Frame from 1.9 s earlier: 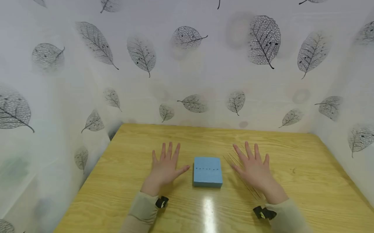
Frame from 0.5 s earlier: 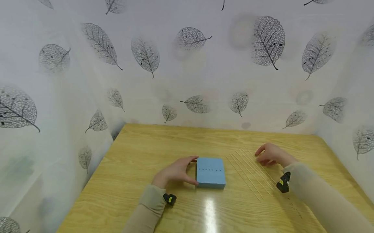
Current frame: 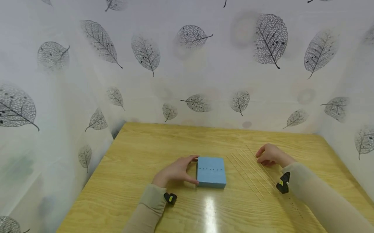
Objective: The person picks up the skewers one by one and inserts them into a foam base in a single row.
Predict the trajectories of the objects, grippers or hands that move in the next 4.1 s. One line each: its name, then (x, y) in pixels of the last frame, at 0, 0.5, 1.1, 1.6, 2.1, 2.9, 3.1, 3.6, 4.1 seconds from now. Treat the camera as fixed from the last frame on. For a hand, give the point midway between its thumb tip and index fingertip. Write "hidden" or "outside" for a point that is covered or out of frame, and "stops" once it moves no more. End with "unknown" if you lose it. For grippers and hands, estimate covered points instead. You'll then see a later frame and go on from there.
thin bamboo skewer: (261, 164) (258, 150) (243, 135) (225, 143) (208, 147) (205, 149) (204, 149) stops
right hand: (258, 161) (255, 146) (242, 137) (225, 144) (209, 146) (204, 149) (205, 149) (202, 152) (201, 154)

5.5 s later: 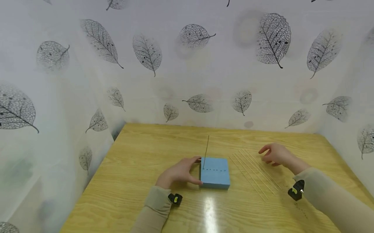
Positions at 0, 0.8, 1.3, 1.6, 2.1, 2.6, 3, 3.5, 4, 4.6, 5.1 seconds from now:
thin bamboo skewer: (264, 169) (264, 169) (265, 168) (268, 161) (263, 151) (254, 138) (250, 134) (233, 141) (219, 144) (214, 149) (212, 150)
right hand: (261, 157) (260, 165) (261, 163) (264, 153) (259, 144) (253, 138) (247, 136) (231, 142) (219, 145) (213, 149) (212, 151)

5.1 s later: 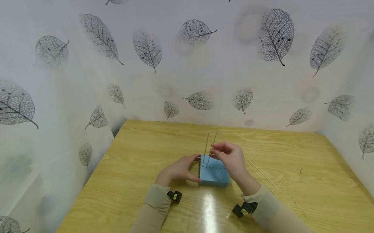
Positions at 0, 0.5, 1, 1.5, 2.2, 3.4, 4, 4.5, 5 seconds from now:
thin bamboo skewer: (261, 168) (261, 168) (261, 168) (261, 168) (261, 168) (261, 168) (262, 168) (259, 159) (250, 146)
right hand: (211, 149) (210, 153) (209, 153) (226, 147) (253, 142) (257, 163) (258, 163) (256, 154) (250, 146)

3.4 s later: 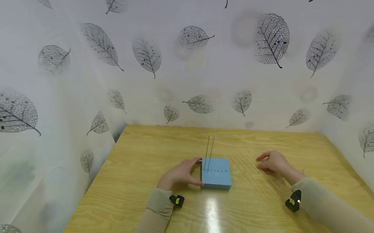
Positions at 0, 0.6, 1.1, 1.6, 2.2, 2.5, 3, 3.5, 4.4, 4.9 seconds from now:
thin bamboo skewer: (262, 170) (262, 169) (260, 160) (250, 147) (249, 143) (237, 146) (221, 151) (217, 152) stops
right hand: (258, 165) (259, 164) (257, 156) (250, 148) (247, 145) (238, 146) (221, 152) (216, 153) stops

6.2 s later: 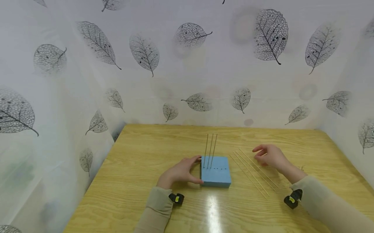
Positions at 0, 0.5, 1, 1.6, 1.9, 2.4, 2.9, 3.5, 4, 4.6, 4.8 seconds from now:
thin bamboo skewer: (259, 168) (259, 168) (259, 169) (260, 166) (258, 162) (249, 145) (242, 143) (226, 147) (220, 150) stops
right hand: (254, 155) (256, 162) (255, 164) (255, 160) (253, 154) (249, 145) (241, 144) (227, 147) (219, 151) stops

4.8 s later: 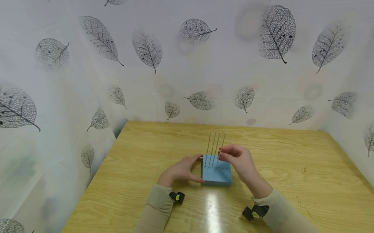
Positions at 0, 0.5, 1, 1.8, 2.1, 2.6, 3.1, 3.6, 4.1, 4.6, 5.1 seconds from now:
thin bamboo skewer: (257, 172) (257, 172) (257, 172) (257, 172) (257, 172) (257, 172) (257, 172) (257, 172) (260, 170) (258, 162) (252, 145)
right hand: (220, 153) (220, 153) (226, 151) (255, 155) (258, 159) (257, 163) (256, 168) (257, 169) (259, 167) (255, 158) (251, 148)

